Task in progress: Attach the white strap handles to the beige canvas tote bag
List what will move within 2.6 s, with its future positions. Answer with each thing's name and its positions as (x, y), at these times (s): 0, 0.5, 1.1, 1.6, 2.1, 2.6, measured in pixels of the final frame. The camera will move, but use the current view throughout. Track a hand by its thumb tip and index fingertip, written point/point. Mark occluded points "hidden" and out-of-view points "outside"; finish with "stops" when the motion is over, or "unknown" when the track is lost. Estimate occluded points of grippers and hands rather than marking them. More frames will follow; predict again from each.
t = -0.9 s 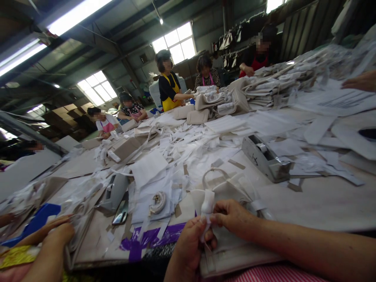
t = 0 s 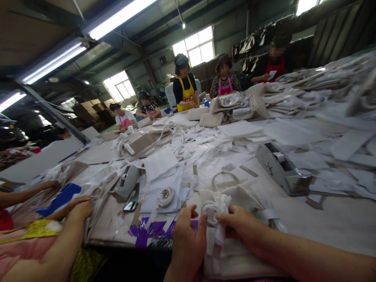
beige canvas tote bag: (238, 235) (238, 235) (244, 232) (245, 229) (239, 219) (248, 233)
coiled white strap handle: (217, 215) (216, 214) (224, 219) (227, 215) (228, 215) (223, 218)
left hand: (207, 216)/(201, 208) (208, 201)/(210, 204) (218, 208)/(219, 207) (225, 204)/(225, 213) (231, 210)/(223, 190) (201, 215)/(201, 219)
right hand: (214, 216)/(214, 215) (219, 222)/(215, 212) (271, 202)/(265, 196) (260, 209)/(252, 206) (251, 214)/(241, 189) (278, 208)/(275, 209)

